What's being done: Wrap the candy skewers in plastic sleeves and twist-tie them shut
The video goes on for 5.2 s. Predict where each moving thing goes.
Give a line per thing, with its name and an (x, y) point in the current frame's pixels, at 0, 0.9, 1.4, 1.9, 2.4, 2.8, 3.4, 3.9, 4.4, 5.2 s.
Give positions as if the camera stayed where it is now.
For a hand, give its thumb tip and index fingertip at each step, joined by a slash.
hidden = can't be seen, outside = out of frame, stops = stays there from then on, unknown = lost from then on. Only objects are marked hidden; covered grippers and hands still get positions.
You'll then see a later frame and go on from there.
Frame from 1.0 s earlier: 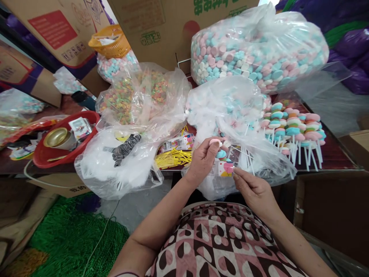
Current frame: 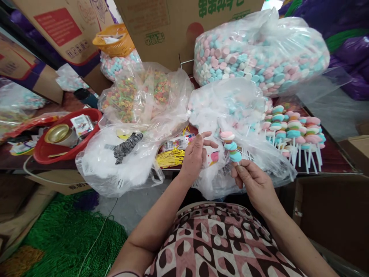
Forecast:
pink and blue marshmallow skewer: (231, 146) (256, 135) (262, 157) (255, 167) (245, 147) (231, 138) (259, 131) (258, 162) (252, 165) (245, 169)
clear printed plastic sleeve: (211, 158) (231, 158) (215, 152) (221, 158) (224, 158) (226, 162) (226, 158) (218, 152) (220, 156) (218, 158)
left hand: (200, 133)/(213, 133) (226, 155)/(220, 165) (204, 145)/(207, 155) (211, 148)/(210, 158) (219, 150)/(216, 160) (225, 158)/(223, 161) (220, 148)/(217, 154) (212, 143)/(208, 150) (216, 147)/(212, 154) (213, 147)/(211, 153)
right hand: (236, 165)/(234, 169) (244, 150)/(245, 161) (271, 175)/(265, 178) (279, 182)/(267, 176) (257, 166)/(246, 165) (238, 160)/(231, 162) (266, 156)/(256, 160) (271, 177)/(269, 188) (277, 181)/(267, 181) (265, 180)/(263, 177)

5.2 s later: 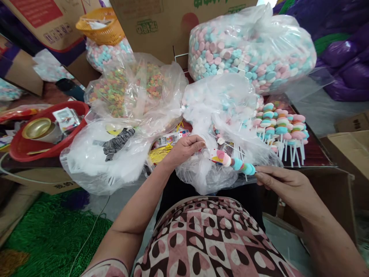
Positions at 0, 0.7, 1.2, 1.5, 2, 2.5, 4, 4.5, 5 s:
pink and blue marshmallow skewer: (236, 164) (233, 160) (231, 138) (223, 134) (217, 135) (213, 139) (210, 143) (208, 141) (208, 137)
clear printed plastic sleeve: (211, 154) (213, 152) (214, 102) (204, 108) (194, 101) (190, 115) (190, 115) (193, 114) (191, 118)
left hand: (206, 143)/(204, 148) (207, 138)/(213, 147) (192, 117)/(219, 104) (216, 108)/(219, 114) (204, 117)/(211, 101) (208, 112)/(212, 121) (209, 120)/(213, 131) (220, 129)/(216, 139) (201, 121)/(206, 112)
right hand: (254, 174)/(252, 171) (252, 171)/(247, 171) (240, 155)/(235, 158) (234, 153)/(230, 155) (228, 152)/(222, 156) (224, 153)/(219, 158) (221, 161)/(215, 158) (221, 161)/(216, 157) (226, 159)/(220, 159)

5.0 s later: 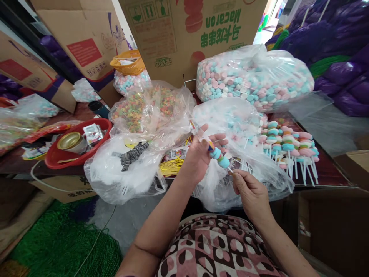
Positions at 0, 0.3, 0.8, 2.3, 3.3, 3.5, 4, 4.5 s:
pink and blue marshmallow skewer: (216, 152) (215, 153) (215, 155) (212, 157) (213, 159) (211, 159) stops
clear printed plastic sleeve: (201, 136) (202, 136) (194, 134) (193, 142) (194, 134) (190, 139) (192, 145) (194, 146)
left hand: (210, 139)/(214, 131) (217, 140)/(220, 147) (192, 129)/(201, 124) (196, 136)/(202, 137) (192, 136)/(203, 131) (188, 128)/(192, 127) (192, 134)/(191, 138) (194, 133)/(197, 139)
right hand: (234, 174)/(229, 173) (235, 173)/(230, 174) (235, 174)/(230, 175) (229, 177)/(225, 184) (225, 177)/(219, 179) (226, 178)/(221, 179) (228, 179)/(224, 182) (225, 179)/(222, 177)

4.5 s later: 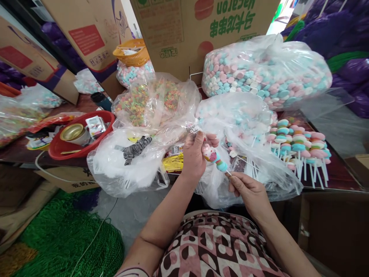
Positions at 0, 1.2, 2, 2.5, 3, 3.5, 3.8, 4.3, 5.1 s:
pink and blue marshmallow skewer: (215, 158) (216, 158) (229, 135) (238, 135) (238, 135) (236, 135) (255, 131) (233, 163) (237, 164)
clear printed plastic sleeve: (200, 142) (193, 136) (202, 144) (210, 149) (212, 148) (214, 153) (207, 147) stops
right hand: (231, 177)/(226, 175) (227, 176)/(224, 180) (220, 158)/(219, 157) (232, 156)/(230, 155) (231, 156)/(230, 155) (231, 156)/(226, 151) (244, 157)/(240, 155) (243, 182)/(247, 199) (249, 182)/(248, 185)

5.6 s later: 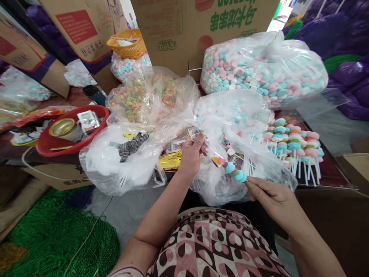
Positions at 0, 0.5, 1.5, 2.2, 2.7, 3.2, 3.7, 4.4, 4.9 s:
pink and blue marshmallow skewer: (230, 167) (227, 161) (226, 151) (225, 141) (231, 147) (231, 147) (230, 151) (226, 151) (226, 149)
clear printed plastic sleeve: (205, 148) (206, 145) (217, 138) (217, 115) (228, 110) (220, 117) (215, 129) (214, 133) (212, 128)
left hand: (205, 132)/(202, 140) (204, 129)/(201, 136) (224, 140)/(227, 130) (234, 128)/(236, 137) (242, 113)/(243, 112) (249, 134)/(241, 130) (216, 111)/(221, 113) (231, 119)/(228, 126) (233, 121)/(228, 126)
right hand: (247, 183)/(240, 182) (241, 175)/(241, 175) (238, 166)/(232, 166) (236, 165)/(228, 164) (241, 169)/(232, 167) (241, 168)/(231, 173) (241, 169)/(233, 174) (241, 168)/(232, 175) (239, 170)/(230, 176)

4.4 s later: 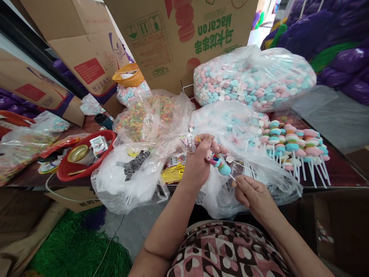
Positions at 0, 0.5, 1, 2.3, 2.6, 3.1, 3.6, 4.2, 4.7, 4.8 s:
pink and blue marshmallow skewer: (218, 162) (218, 160) (216, 155) (207, 151) (207, 146) (204, 147) (222, 140) (212, 144) (219, 145) (218, 145)
clear printed plastic sleeve: (200, 148) (199, 143) (204, 138) (200, 143) (206, 145) (207, 151) (224, 143) (213, 147) (220, 148) (218, 148)
left hand: (212, 135)/(213, 139) (214, 136)/(214, 139) (220, 142)/(221, 141) (214, 139)/(216, 147) (221, 149)/(221, 145) (222, 149)/(223, 147) (228, 161)/(226, 170) (223, 150)/(223, 148) (232, 159)/(238, 161) (231, 159)/(238, 161)
right hand: (237, 176)/(231, 184) (234, 178)/(228, 186) (230, 179)/(226, 174) (227, 177)/(222, 178) (226, 177)/(219, 179) (224, 175)/(219, 177) (233, 170)/(230, 178) (227, 173)/(222, 180) (225, 175)/(228, 193) (225, 179)/(230, 197)

